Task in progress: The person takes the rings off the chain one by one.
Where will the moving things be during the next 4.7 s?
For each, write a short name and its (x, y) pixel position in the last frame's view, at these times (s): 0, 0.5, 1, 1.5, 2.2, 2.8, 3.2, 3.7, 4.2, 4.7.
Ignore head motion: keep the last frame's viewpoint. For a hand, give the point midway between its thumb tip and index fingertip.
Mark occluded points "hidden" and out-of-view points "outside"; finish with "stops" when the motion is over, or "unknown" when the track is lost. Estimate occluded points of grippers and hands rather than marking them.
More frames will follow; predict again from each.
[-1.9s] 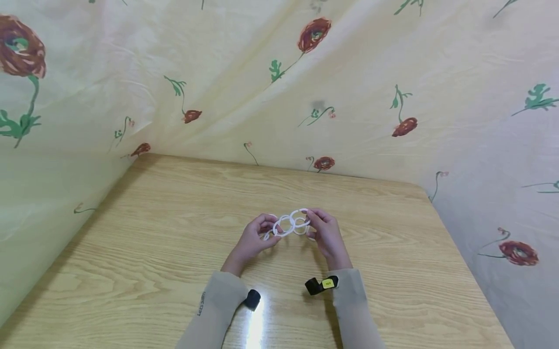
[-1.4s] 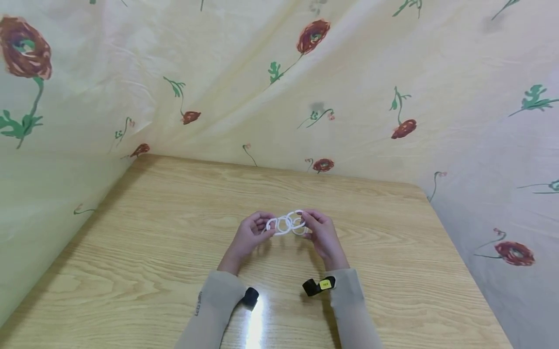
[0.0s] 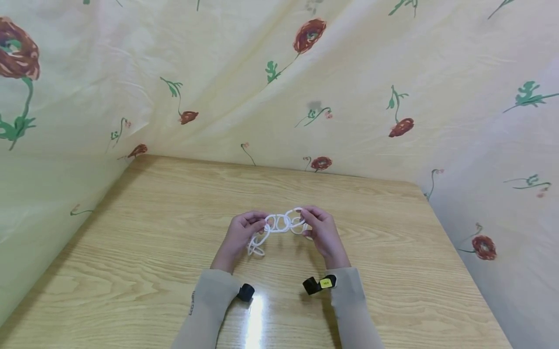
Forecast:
white plastic ring: (294, 218) (291, 223) (288, 226) (286, 228) (286, 231) (285, 233) (287, 231) (302, 222) (322, 219) (322, 242)
right hand: (309, 212) (302, 216) (298, 219) (296, 222) (294, 223) (294, 225) (297, 223) (315, 215) (334, 213) (331, 233)

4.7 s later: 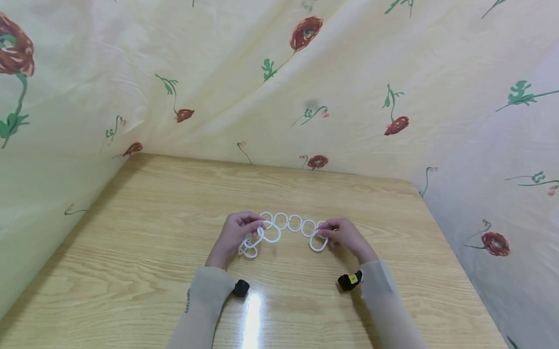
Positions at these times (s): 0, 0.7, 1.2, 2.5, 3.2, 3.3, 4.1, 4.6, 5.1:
white plastic ring: (319, 240) (324, 249) stops
white plastic ring: (270, 232) (269, 232) (269, 232) (271, 232) (270, 232) (269, 234) (264, 239) (267, 240) (270, 243)
white plastic ring: (253, 238) (253, 239) (253, 239) (254, 239) (255, 241) (255, 243) (254, 251) (251, 252) (248, 248)
white plastic ring: (245, 247) (244, 247) (244, 247) (245, 248) (244, 253) (244, 255) (248, 269) (239, 275) (232, 266)
white plastic ring: (250, 251) (249, 251) (249, 251) (251, 251) (247, 257) (244, 258) (247, 268) (234, 279) (231, 271)
left hand: (273, 222) (271, 222) (272, 222) (274, 221) (272, 224) (272, 226) (272, 246) (265, 258) (259, 253)
right hand: (327, 232) (331, 241) (333, 242) (290, 239) (286, 238) (285, 239) (280, 243) (283, 245) (285, 248)

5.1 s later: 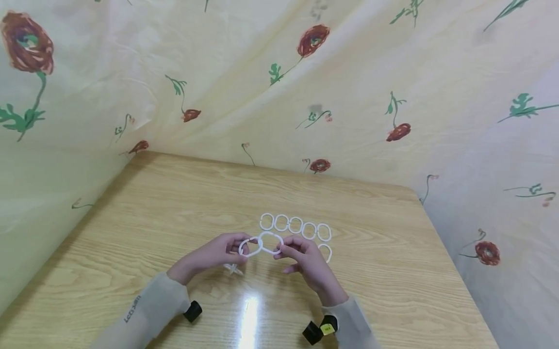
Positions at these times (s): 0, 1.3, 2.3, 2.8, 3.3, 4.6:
white plastic ring: (272, 243) (277, 248) (273, 255) stops
white plastic ring: (251, 247) (257, 248) (263, 257) stops
white plastic ring: (234, 265) (241, 260) (248, 269) stops

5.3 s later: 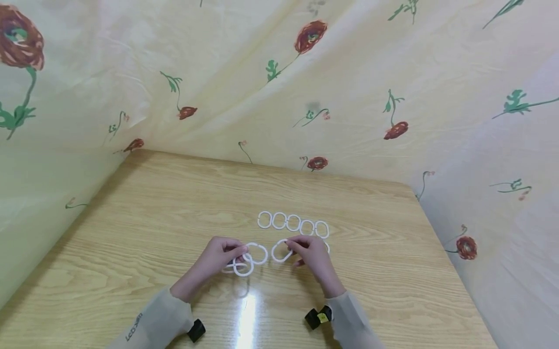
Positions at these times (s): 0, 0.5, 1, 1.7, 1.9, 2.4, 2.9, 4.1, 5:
white plastic ring: (282, 250) (292, 246) (298, 245) (306, 246) (307, 247) (305, 247) hidden (310, 250) (310, 250)
right hand: (294, 242) (304, 238) (312, 238) (320, 242) (320, 242) (323, 240) (295, 248) (275, 258) (275, 256)

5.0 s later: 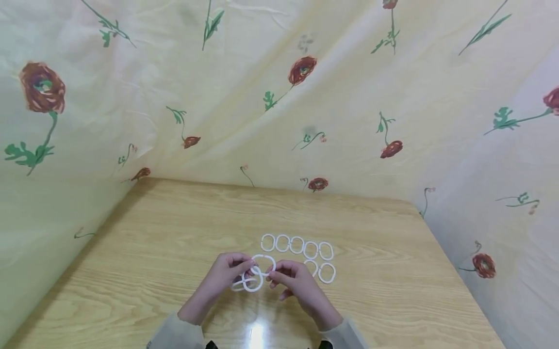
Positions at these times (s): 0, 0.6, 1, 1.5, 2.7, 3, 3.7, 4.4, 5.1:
white plastic ring: (263, 266) (264, 264) (268, 263) (267, 263) (272, 266) (271, 269) stops
white plastic ring: (242, 285) (243, 285) (246, 286) (249, 305) stops
right hand: (276, 275) (279, 272) (282, 269) stops

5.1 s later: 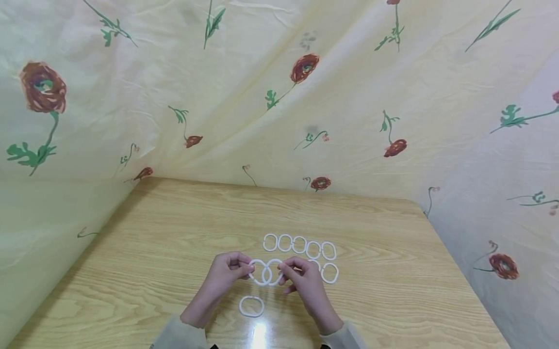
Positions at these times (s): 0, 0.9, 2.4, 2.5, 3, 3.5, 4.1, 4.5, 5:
white plastic ring: (273, 271) (274, 271) (276, 273) (277, 273) (283, 270) (292, 265) stops
right hand: (288, 269) (288, 266) (290, 268) (290, 268) (295, 264) (304, 259) stops

